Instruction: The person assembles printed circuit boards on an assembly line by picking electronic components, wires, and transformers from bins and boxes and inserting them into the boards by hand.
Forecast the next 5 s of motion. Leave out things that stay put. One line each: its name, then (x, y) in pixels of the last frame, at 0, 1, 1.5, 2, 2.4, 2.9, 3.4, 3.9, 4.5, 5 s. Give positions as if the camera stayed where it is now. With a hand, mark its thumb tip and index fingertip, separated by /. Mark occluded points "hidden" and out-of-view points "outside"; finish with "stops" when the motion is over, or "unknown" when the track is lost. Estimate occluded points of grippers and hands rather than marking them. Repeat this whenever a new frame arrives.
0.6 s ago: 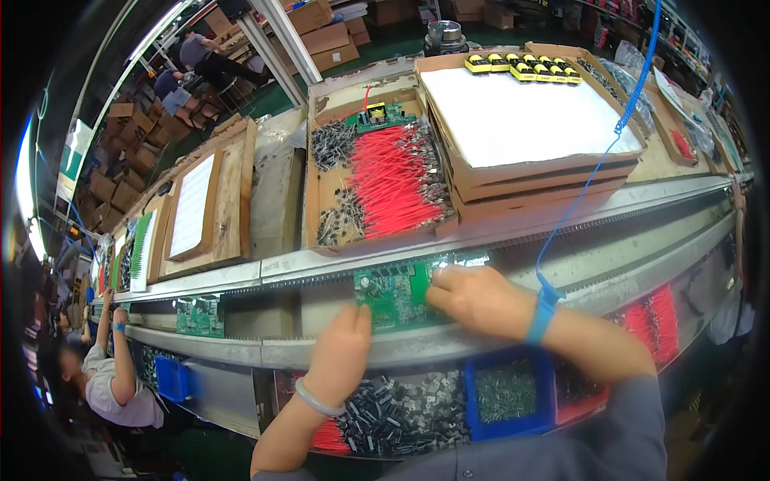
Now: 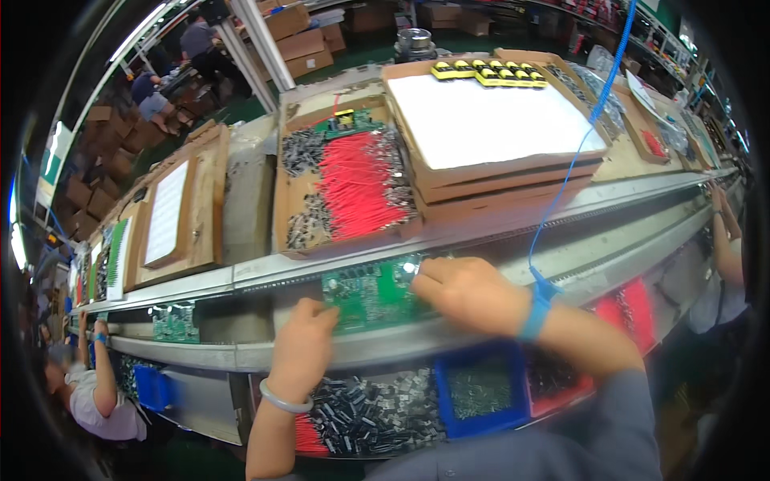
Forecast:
green printed circuit board: (387, 293) (409, 288) stops
left hand: (327, 328)/(335, 311) (326, 318)/(328, 301) (535, 372)/(539, 362) (546, 370)/(547, 357) (550, 380)/(555, 369) (522, 398)/(547, 378) (370, 320)/(372, 311) (381, 310)/(384, 300) (392, 308)/(386, 305) (394, 311)/(394, 298)
right hand: (436, 299)/(431, 293) (550, 366)/(545, 353) (559, 328)/(557, 313) (482, 284)/(480, 276) (477, 285)/(479, 279) (490, 294)/(476, 286) (489, 293)/(482, 290) (488, 294)/(483, 291) (486, 291)/(483, 290) (490, 304)/(486, 295)

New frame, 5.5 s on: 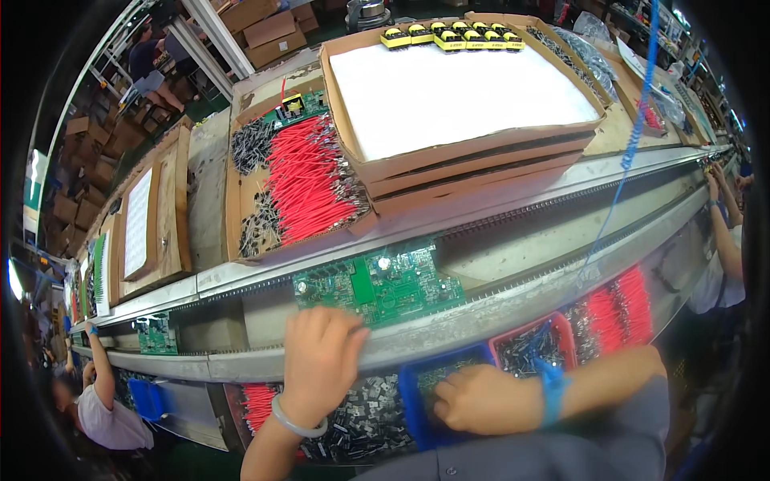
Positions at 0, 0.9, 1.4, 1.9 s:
left hand: (360, 334)/(356, 323) (431, 400)/(436, 388) (450, 381)/(458, 358) (465, 383)/(463, 377)
right hand: (455, 415)/(454, 405) (459, 446)/(451, 439) (468, 438)/(453, 433) (453, 326)/(445, 316)

